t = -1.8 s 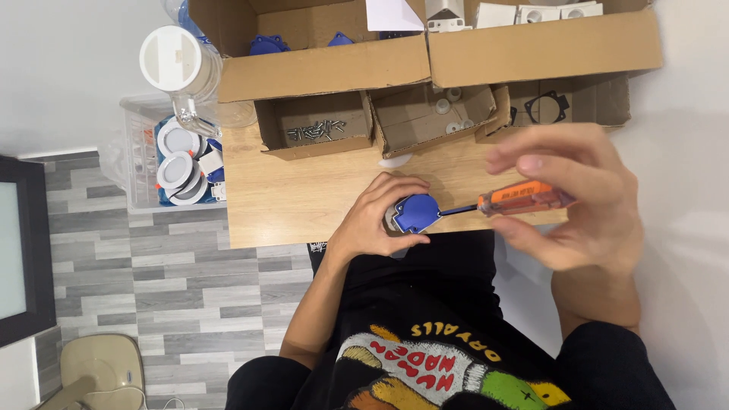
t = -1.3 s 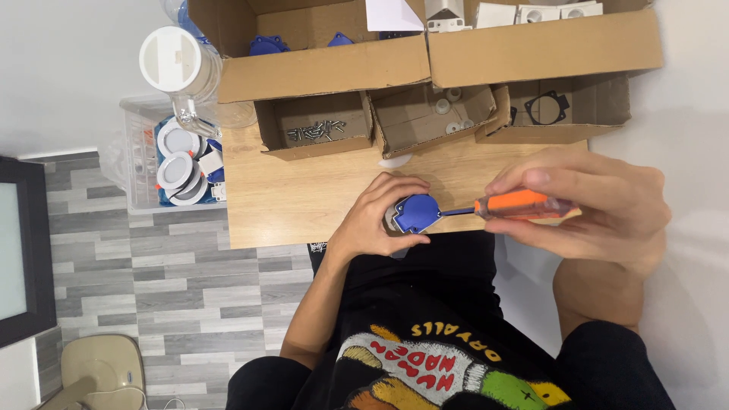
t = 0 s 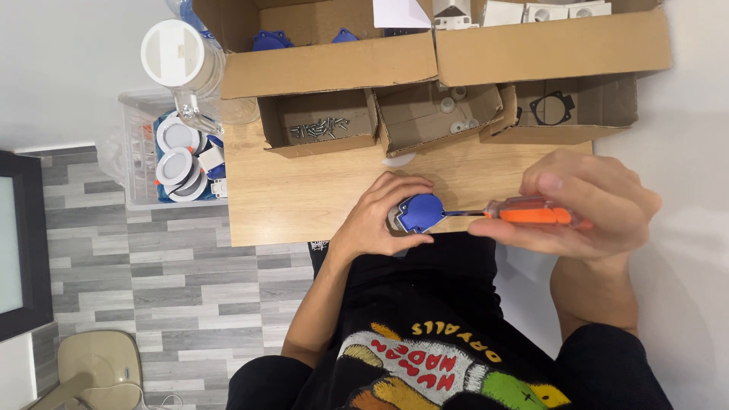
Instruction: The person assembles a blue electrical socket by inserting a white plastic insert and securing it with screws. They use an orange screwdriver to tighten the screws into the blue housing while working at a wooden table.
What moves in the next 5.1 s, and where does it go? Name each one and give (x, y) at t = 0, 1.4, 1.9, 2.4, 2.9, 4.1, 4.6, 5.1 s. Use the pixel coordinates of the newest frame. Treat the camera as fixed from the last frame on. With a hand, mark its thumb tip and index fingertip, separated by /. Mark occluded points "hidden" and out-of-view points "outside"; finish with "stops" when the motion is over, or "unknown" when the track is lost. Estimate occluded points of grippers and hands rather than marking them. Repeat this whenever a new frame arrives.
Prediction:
orange-handled screwdriver: (519, 213) (518, 218) (511, 218) (507, 225) (512, 214) (511, 215) (507, 225) (563, 217)
right hand: (471, 222)/(541, 184) (537, 230)/(527, 203) (482, 233)/(516, 197) (471, 247)/(517, 204) (503, 232)/(535, 180) (466, 215)/(517, 185) (490, 245)/(501, 201) (534, 240)/(530, 195)

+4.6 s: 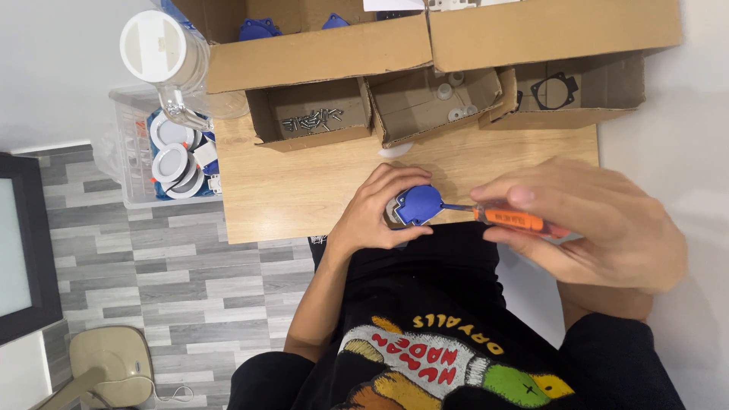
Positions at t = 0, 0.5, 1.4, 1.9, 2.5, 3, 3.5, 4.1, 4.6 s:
orange-handled screwdriver: (507, 218) (567, 206) (388, 105) (432, 107) (504, 171) (508, 202) (520, 198) (523, 194) (535, 183)
small metal screw: hidden hidden hidden (316, 88) (342, 144) (358, 180) (359, 176) (362, 182) (379, 194)
left hand: (436, 233)/(429, 182) (435, 231)/(427, 181) (437, 226)/(423, 172) (437, 235)/(421, 174) (349, 175)/(334, 154) (360, 176)/(358, 166) (359, 179)/(357, 172) (360, 186)/(356, 179) (379, 199)/(377, 194)
right hand: (490, 238)/(501, 193) (536, 230)/(531, 183) (391, 112)/(415, 93) (447, 120)/(481, 102) (541, 188)/(607, 176) (552, 214)/(614, 206) (574, 211)/(635, 198) (584, 206)/(637, 192) (592, 186)/(655, 157)

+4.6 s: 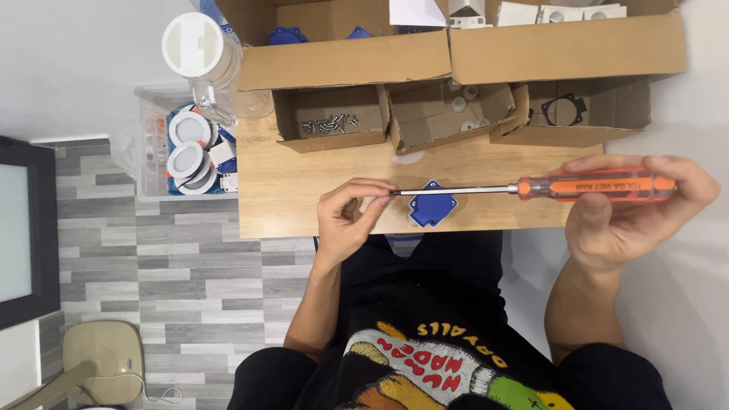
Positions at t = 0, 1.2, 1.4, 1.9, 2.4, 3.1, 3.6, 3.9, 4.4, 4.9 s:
orange-handled screwdriver: (541, 188) (576, 206) (562, 201) (534, 207) (511, 213) (515, 216) (515, 209) (519, 215) (517, 217) (512, 219)
small metal screw: (392, 192) (467, 218) (464, 214) (457, 214) hidden hidden hidden hidden hidden hidden
left hand: (390, 200)/(389, 194) (444, 241)/(441, 193) stops
right hand: (595, 192)/(655, 166) (582, 215)/(658, 174) (560, 212)/(627, 169) (521, 217)/(547, 187) (505, 229)/(537, 185) (487, 226)/(526, 188) (500, 232)/(537, 187) (477, 215)/(533, 179) (535, 227)/(527, 197) (472, 219)/(514, 195)

